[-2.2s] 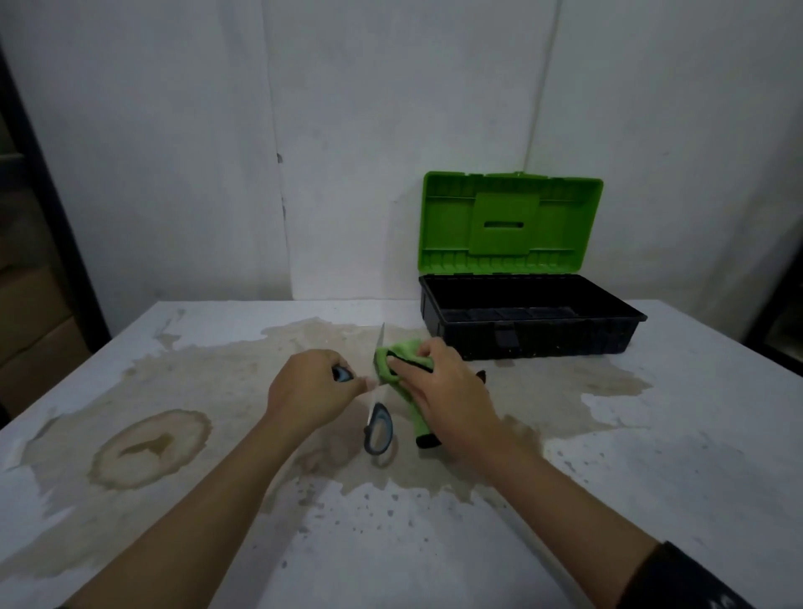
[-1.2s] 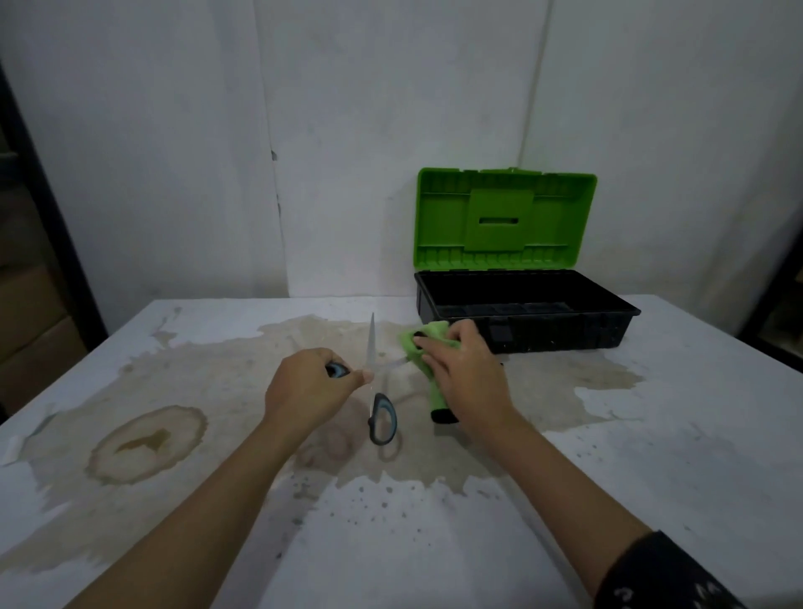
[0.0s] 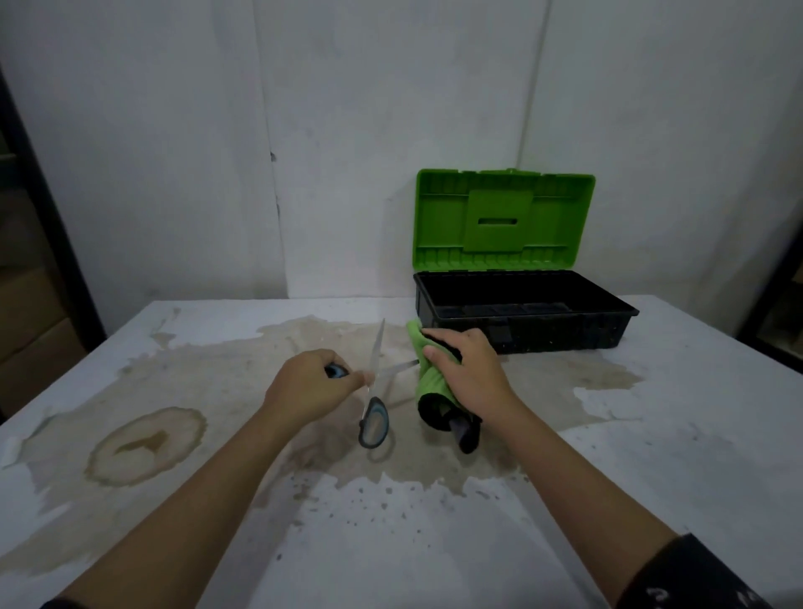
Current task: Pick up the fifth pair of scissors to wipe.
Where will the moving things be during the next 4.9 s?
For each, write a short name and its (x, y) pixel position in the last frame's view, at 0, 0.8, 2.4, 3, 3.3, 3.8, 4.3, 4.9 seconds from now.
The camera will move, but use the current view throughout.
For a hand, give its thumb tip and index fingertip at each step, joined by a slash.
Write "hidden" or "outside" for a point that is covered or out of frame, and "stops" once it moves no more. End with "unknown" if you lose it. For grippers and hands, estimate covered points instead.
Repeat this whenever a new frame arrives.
blue and black handled scissors: (373, 380) (366, 350) (373, 382) (366, 379) (367, 377) (369, 385) (375, 381) (376, 382)
green cloth with black trim: (439, 383) (439, 368) (443, 346) (407, 363) (417, 341) (398, 364) (415, 348) (432, 343)
left hand: (375, 368)/(348, 378) (374, 366)/(367, 362) (374, 380)/(364, 394) (373, 371)/(364, 384) (368, 387)/(367, 386) (375, 387)/(368, 390) (381, 388)/(373, 393) (382, 390)/(376, 392)
right hand: (427, 344)/(423, 323) (430, 329)/(425, 311) (424, 331)/(423, 317) (388, 362)/(384, 335) (404, 339)/(400, 320) (387, 358)/(373, 342) (400, 353)/(391, 337) (417, 338)/(415, 321)

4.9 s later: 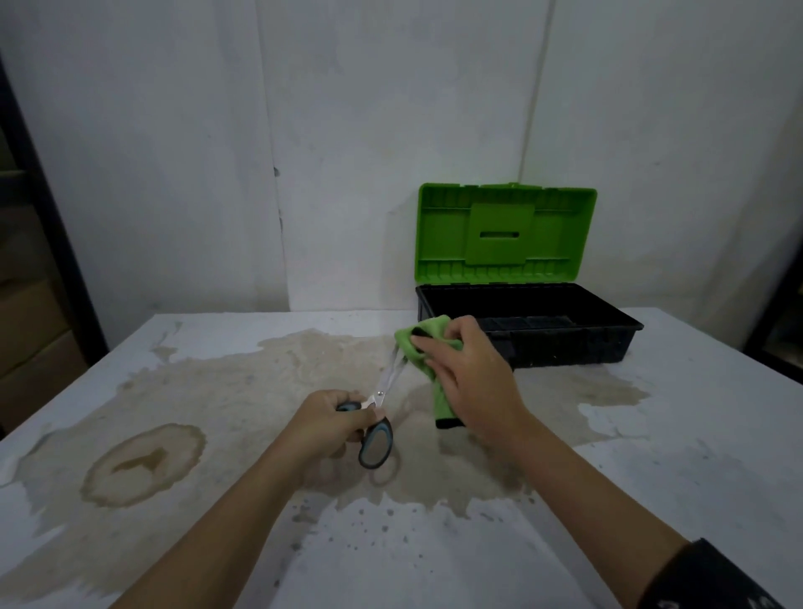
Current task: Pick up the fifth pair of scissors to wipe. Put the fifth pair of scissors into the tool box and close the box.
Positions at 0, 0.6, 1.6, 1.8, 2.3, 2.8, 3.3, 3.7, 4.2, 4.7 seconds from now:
blue and black handled scissors: (378, 399) (377, 407) (369, 409) (375, 411) (387, 389) (469, 341) (540, 307) (562, 296) (577, 303) (570, 328)
green cloth with black trim: (434, 360) (422, 383) (431, 350) (408, 382) (514, 412) (538, 433) stops
left hand: (384, 408)/(377, 410) (386, 416)/(375, 420) (375, 418)/(362, 427) (383, 415)/(368, 425) (392, 394)/(381, 404) (456, 352)/(479, 355) (535, 317)/(541, 317) (509, 295)/(515, 293) (454, 312)/(448, 304) (452, 307)/(452, 307)
right hand: (419, 356)/(417, 337) (406, 388)/(399, 368) (420, 340)/(412, 322) (396, 393)/(384, 370) (497, 374)/(488, 360) (510, 358)/(506, 358) (547, 330)/(563, 331) (572, 308)/(597, 328) (583, 308)/(608, 311) (586, 322)/(597, 315)

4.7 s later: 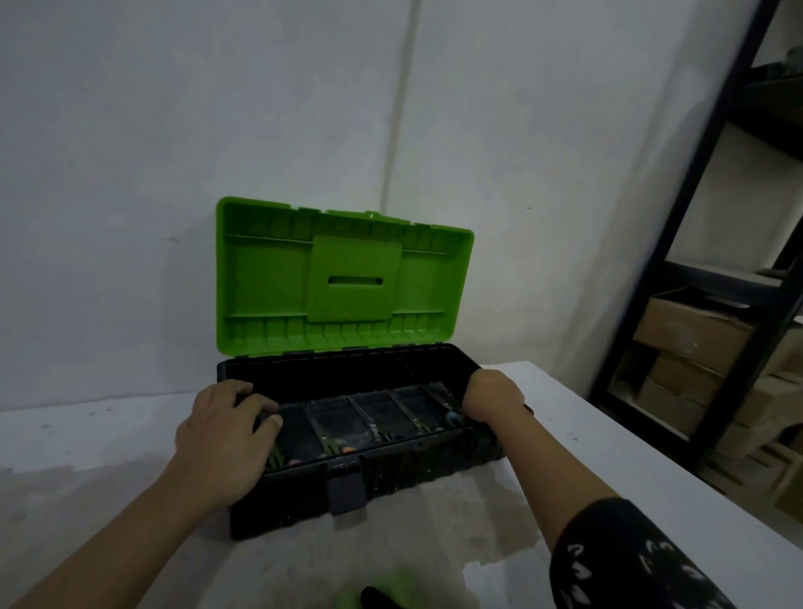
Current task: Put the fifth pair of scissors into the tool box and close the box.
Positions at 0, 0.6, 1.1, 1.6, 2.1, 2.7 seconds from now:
green toolbox lid: (348, 280) (348, 280) (348, 280) (358, 277) (358, 276) (394, 301)
left hand: (273, 404)/(277, 398) (272, 405)/(276, 403) (228, 434)/(232, 423) (242, 250)/(219, 214) (253, 189)/(232, 195) (261, 275)/(229, 290)
right hand: (466, 403)/(479, 390) (445, 388)/(471, 396) (436, 373)/(445, 390) (428, 244)/(442, 241) (445, 220)/(449, 227) (494, 278)/(511, 295)

